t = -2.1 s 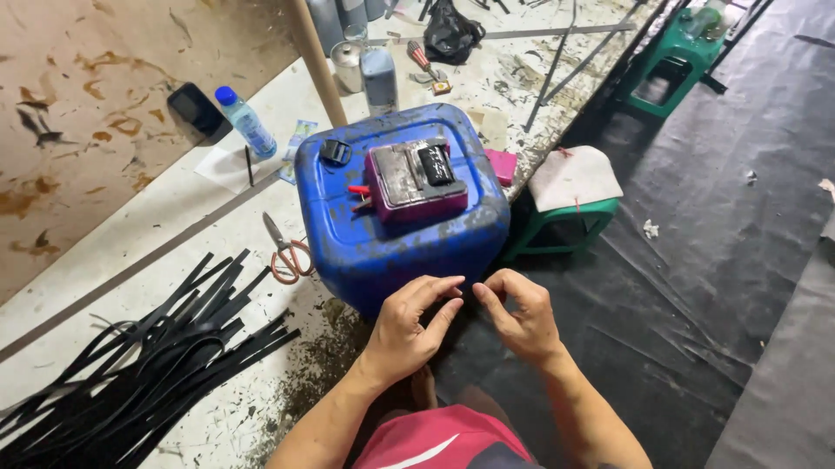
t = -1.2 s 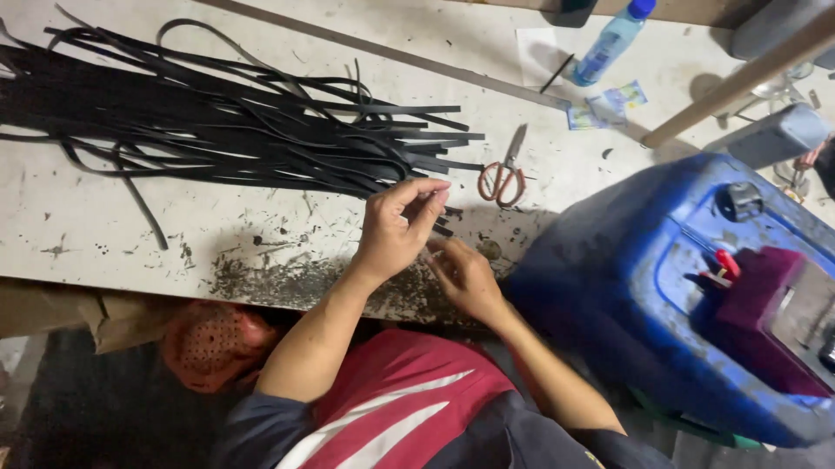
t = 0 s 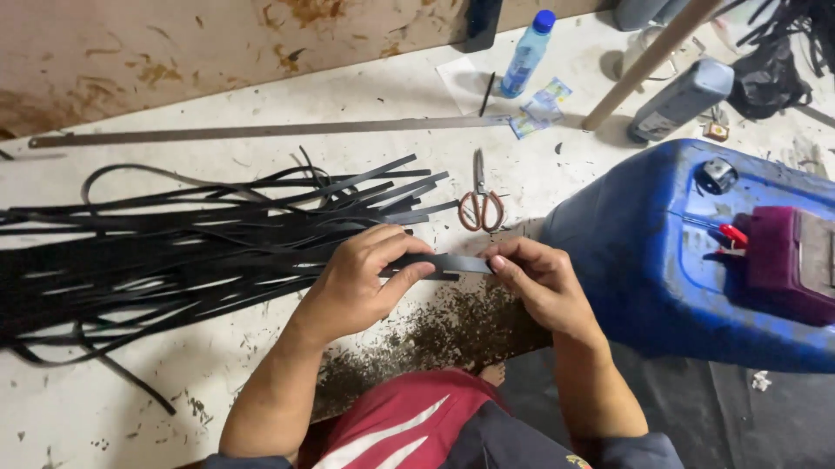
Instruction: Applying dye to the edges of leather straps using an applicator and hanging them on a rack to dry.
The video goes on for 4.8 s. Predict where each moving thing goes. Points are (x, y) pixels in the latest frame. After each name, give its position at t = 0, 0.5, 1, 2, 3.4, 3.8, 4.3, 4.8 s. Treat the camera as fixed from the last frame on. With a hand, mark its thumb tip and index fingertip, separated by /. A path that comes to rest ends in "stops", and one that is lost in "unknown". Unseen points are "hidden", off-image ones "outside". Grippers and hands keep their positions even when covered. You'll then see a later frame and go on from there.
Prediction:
black leather strap: (450, 263) (543, 291) outside hidden outside (782, 181) (783, 195) (777, 200)
left hand: (430, 262)/(435, 255) (536, 296)/(550, 280) outside/(815, 317) outside outside (780, 287)/(746, 214) (771, 311)/(776, 204) (763, 310)/(736, 230)
right hand: (495, 260)/(485, 261) (578, 296)/(571, 281) outside outside outside (809, 303)/(824, 221) (812, 304)/(825, 227) (810, 303)/(825, 228)

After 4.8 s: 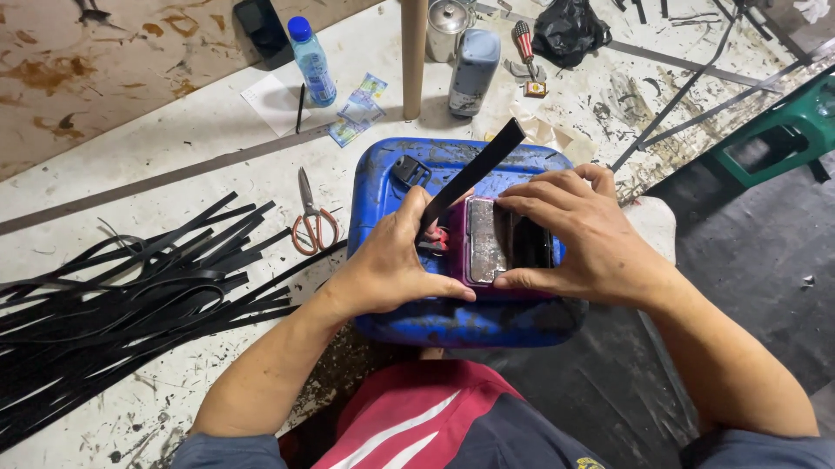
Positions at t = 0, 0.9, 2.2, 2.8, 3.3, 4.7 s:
black leather strap: (457, 186) (457, 187) (477, 237) hidden hidden hidden
left hand: (472, 300)/(428, 226) (474, 299)/(433, 225) (447, 267)/(409, 259) (471, 238)/(484, 247) (518, 235)/(520, 255) (533, 240)/(521, 239)
right hand: (499, 287)/(498, 206) (498, 290)/(494, 207) (605, 238)/(610, 181) (529, 251)/(512, 242) (545, 235)/(543, 242) (541, 239)/(534, 239)

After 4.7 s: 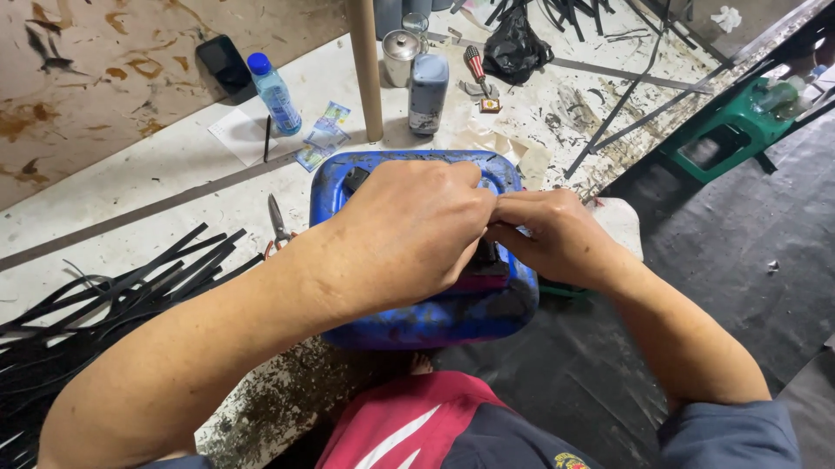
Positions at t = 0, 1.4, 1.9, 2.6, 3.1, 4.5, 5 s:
black leather strap: hidden (438, 231) (472, 231) (335, 230) (334, 230) (337, 238) (339, 239)
left hand: (471, 226)/(461, 227) (414, 239)/(417, 229) (447, 232)/(446, 237) (456, 234)/(457, 244) (458, 232)/(460, 244) (462, 232)/(466, 242) (467, 233)/(466, 244)
right hand: (484, 227)/(479, 228) (477, 230)/(485, 233) (508, 234)/(517, 234) (511, 231)/(523, 236) (495, 227)/(502, 234) (487, 226)/(491, 230) (487, 227)/(490, 233)

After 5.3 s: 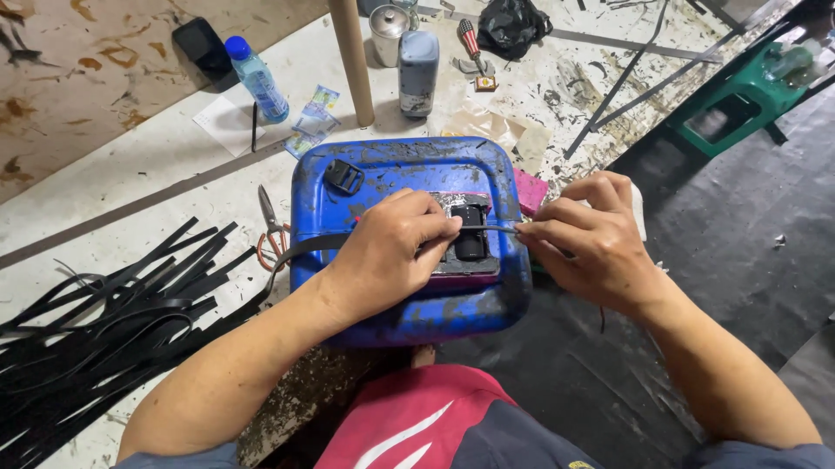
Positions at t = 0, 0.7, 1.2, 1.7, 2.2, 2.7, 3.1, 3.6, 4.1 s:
black leather strap: (320, 242) (321, 247) (465, 230) stops
right hand: (523, 232)/(524, 235) (482, 225)/(482, 229) (474, 228)/(480, 231) (473, 227)/(479, 229) (474, 227)/(483, 232) (475, 229)/(480, 231) (481, 233)/(485, 231) (476, 227)/(482, 232) (481, 226)/(488, 232)

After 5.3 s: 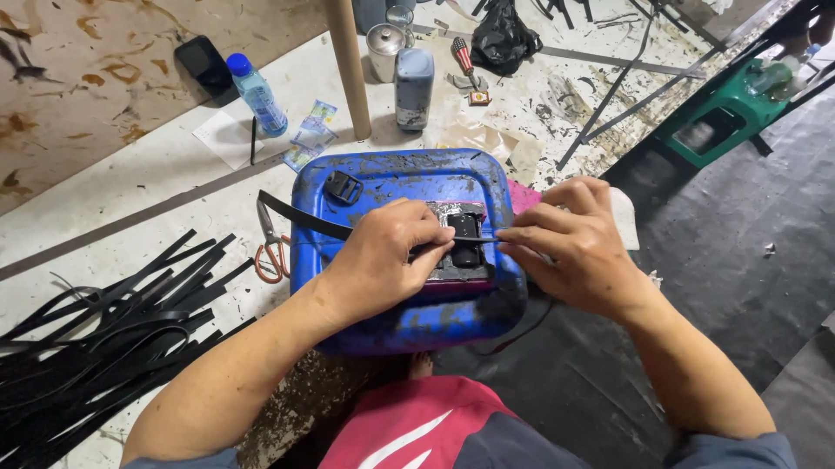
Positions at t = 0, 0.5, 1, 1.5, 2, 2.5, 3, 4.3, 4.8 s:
black leather strap: (475, 240) (473, 239) (461, 242) (455, 241) (460, 242) (466, 244) (474, 244) (492, 248) (510, 242)
left hand: (448, 242)/(450, 248) (445, 243)/(443, 251) (443, 242)/(440, 252) (441, 243)/(441, 253) (440, 245)/(445, 251) (442, 245)/(444, 252) (440, 245)/(441, 252) (468, 242)/(466, 253) (481, 239)/(487, 236)
right hand: (499, 239)/(505, 240) (493, 239)/(499, 238) (473, 244)/(477, 240) (470, 241)/(472, 249) (470, 238)/(477, 248) (485, 242)/(494, 252) (501, 241)/(511, 251) (511, 241)/(519, 251) (547, 225)/(547, 245)

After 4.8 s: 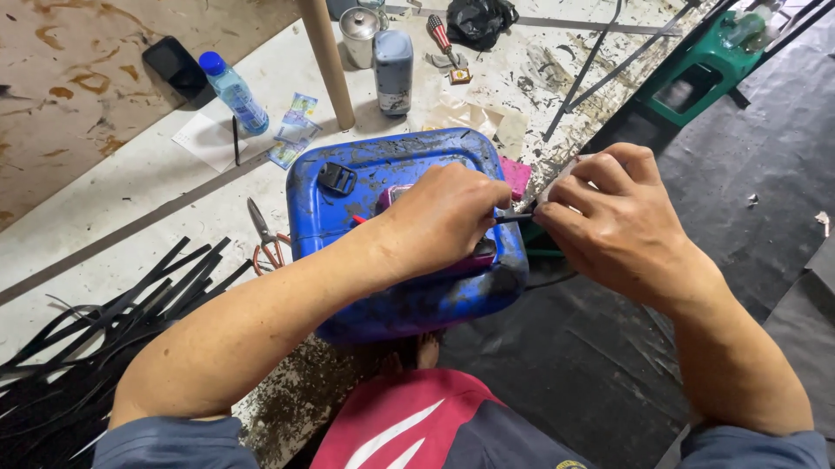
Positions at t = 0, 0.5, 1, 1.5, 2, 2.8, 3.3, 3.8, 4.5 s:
black leather strap: (514, 216) (515, 215) (512, 221) (509, 224) (533, 232) (490, 340) (499, 391) (463, 446) outside
left hand: (484, 217)/(490, 214) (484, 214)/(492, 203) (482, 223)/(491, 202) (480, 224)/(490, 202) (489, 228)/(502, 215) (489, 350)/(485, 368) (497, 401)/(494, 414) outside outside
right hand: (550, 196)/(551, 216) (539, 195)/(565, 224) (525, 207)/(551, 225) (521, 212)/(549, 249) (556, 240)/(575, 273) (508, 364)/(511, 367) (524, 403)/(480, 378) (485, 441)/(485, 447) outside

